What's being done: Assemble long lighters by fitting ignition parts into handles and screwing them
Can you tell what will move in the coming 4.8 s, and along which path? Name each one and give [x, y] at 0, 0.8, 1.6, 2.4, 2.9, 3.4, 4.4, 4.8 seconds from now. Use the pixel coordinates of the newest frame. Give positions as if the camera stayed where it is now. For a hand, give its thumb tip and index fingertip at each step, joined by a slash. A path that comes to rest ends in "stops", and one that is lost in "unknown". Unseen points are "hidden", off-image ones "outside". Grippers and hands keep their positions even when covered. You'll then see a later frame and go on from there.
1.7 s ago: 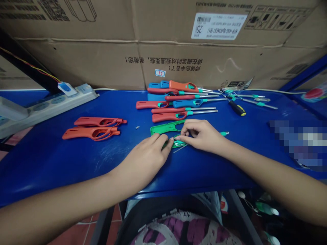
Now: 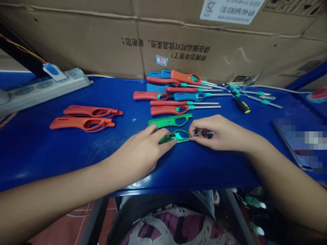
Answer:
small silver igniter with wire: [265, 94] [265, 94] [265, 94] [262, 85] [260, 79] [275, 86] [181, 133] [178, 135]
left hand: [160, 148]/[175, 142] [158, 147]/[176, 141] [166, 141]/[176, 138] [165, 141]/[175, 137] [163, 140]/[175, 137] [163, 141]/[174, 137] [168, 137]/[170, 134] [170, 140]/[178, 133]
right hand: [197, 138]/[194, 140] [198, 136]/[203, 141] [229, 94]/[222, 86] [243, 88]/[247, 86] [251, 86]/[254, 85] [263, 80]/[270, 76] [183, 137]/[182, 132] [181, 137]/[180, 135]

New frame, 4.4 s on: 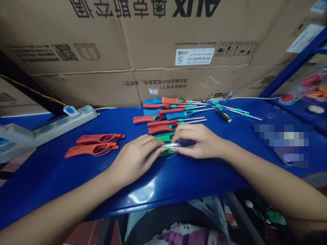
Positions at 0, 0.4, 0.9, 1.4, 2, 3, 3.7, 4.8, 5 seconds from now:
small silver igniter with wire: [171, 146] [169, 148] [166, 145] [160, 138] [163, 143] [164, 143] [165, 145] stops
left hand: [163, 151]/[165, 148] [165, 153]/[171, 146] [167, 145]/[166, 155] [163, 140]/[160, 146] [166, 145]/[164, 150] [166, 144]/[163, 150] [167, 146]/[165, 151] [167, 149]/[170, 152] [168, 149]/[169, 154]
right hand: [174, 149]/[174, 146] [173, 149]/[173, 148] [175, 153]/[174, 140] [177, 159]/[172, 159] [169, 144]/[172, 145] [170, 141]/[172, 144] [170, 143]/[174, 147] [169, 147]/[173, 149] [169, 147]/[172, 148]

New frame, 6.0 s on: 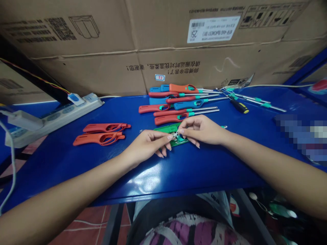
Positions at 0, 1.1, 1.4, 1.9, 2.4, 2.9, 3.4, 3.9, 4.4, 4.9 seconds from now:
small silver igniter with wire: [174, 135] [175, 137] [176, 136] [175, 135] [174, 140] [171, 143] stops
left hand: [175, 137]/[173, 148] [176, 140]/[177, 144] [176, 138]/[176, 144] [177, 137]/[176, 147] [173, 143]/[171, 143] [167, 146]/[168, 144] [166, 146]/[169, 145] [168, 147]/[171, 146] stops
right hand: [176, 134]/[181, 135] [175, 136]/[180, 137] [174, 134]/[182, 136] [175, 136]/[180, 135] [179, 117]/[180, 125] [178, 122]/[178, 126] [179, 140]/[174, 142] [181, 147]/[173, 146] [182, 150]/[172, 144] [184, 147]/[173, 147]

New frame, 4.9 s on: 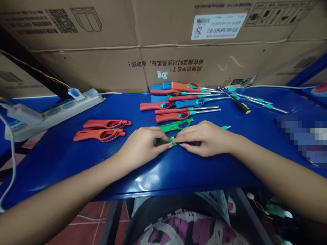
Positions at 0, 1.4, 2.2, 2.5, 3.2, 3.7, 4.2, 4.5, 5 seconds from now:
green lighter body with metal tube: [178, 142] [179, 139] [182, 139] stops
left hand: [170, 146]/[170, 143] [169, 145]/[170, 141] [169, 144]/[171, 142] [169, 144]/[171, 142] [169, 143]/[170, 142] [176, 149]/[184, 141] stops
right hand: [185, 146]/[174, 145] [186, 135]/[181, 133] [195, 141]/[192, 140] [195, 142]/[193, 142] [195, 139]/[191, 142] [194, 139]/[189, 142] stops

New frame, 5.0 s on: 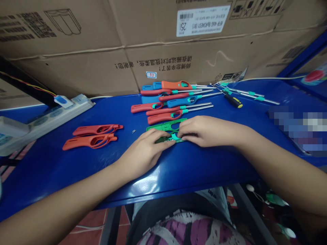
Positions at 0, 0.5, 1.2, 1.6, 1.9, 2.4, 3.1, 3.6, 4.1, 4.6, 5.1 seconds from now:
green handle cover half: [166, 127] [166, 127] [166, 127] [166, 127] [166, 127] [166, 127] [166, 127] [166, 127] [168, 126] [170, 126] [166, 134]
left hand: [164, 146]/[177, 142] [164, 147]/[179, 142] [164, 146]/[180, 142] [163, 146]/[180, 143] [163, 146]/[180, 143] [163, 146]/[179, 142] [163, 145]/[175, 144] [163, 145]/[175, 144] [167, 146]/[175, 136] [157, 134]/[162, 124] [158, 142]/[162, 132]
right hand: [185, 138]/[181, 143] [184, 138]/[181, 142] [183, 139]/[181, 143] [183, 139]/[181, 143] [184, 138]/[181, 143] [184, 138]/[180, 143] [184, 138]/[181, 143] [184, 139]/[182, 143] [186, 129]/[182, 129] [182, 120]/[183, 123] [179, 136]/[174, 127]

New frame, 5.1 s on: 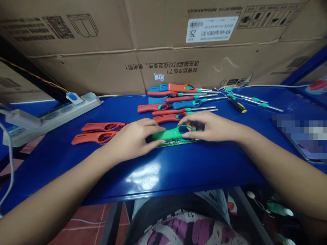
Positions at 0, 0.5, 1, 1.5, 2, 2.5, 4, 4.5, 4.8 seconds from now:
green lighter body with metal tube: [180, 142] [179, 142] [179, 140] [177, 137] [181, 128] [182, 126] [176, 138] [177, 133] [176, 125]
green handle cover half: [171, 134] [172, 139] [173, 138] [172, 135] [173, 128] [175, 125] [171, 136] [171, 133] [168, 127]
left hand: [164, 141]/[167, 132] [164, 147]/[167, 139] [164, 146]/[164, 141] [169, 142]/[164, 140] [168, 137]/[165, 132] [165, 133]/[165, 130] [170, 143]/[168, 137] [169, 141]/[169, 133] [164, 133]/[162, 127]
right hand: [185, 136]/[179, 128] [185, 145]/[181, 135] [183, 142]/[179, 135] [179, 138]/[184, 135] [189, 127]/[192, 124] [190, 126]/[193, 125] [178, 138]/[176, 133] [180, 134]/[182, 131] [200, 122]/[199, 114]

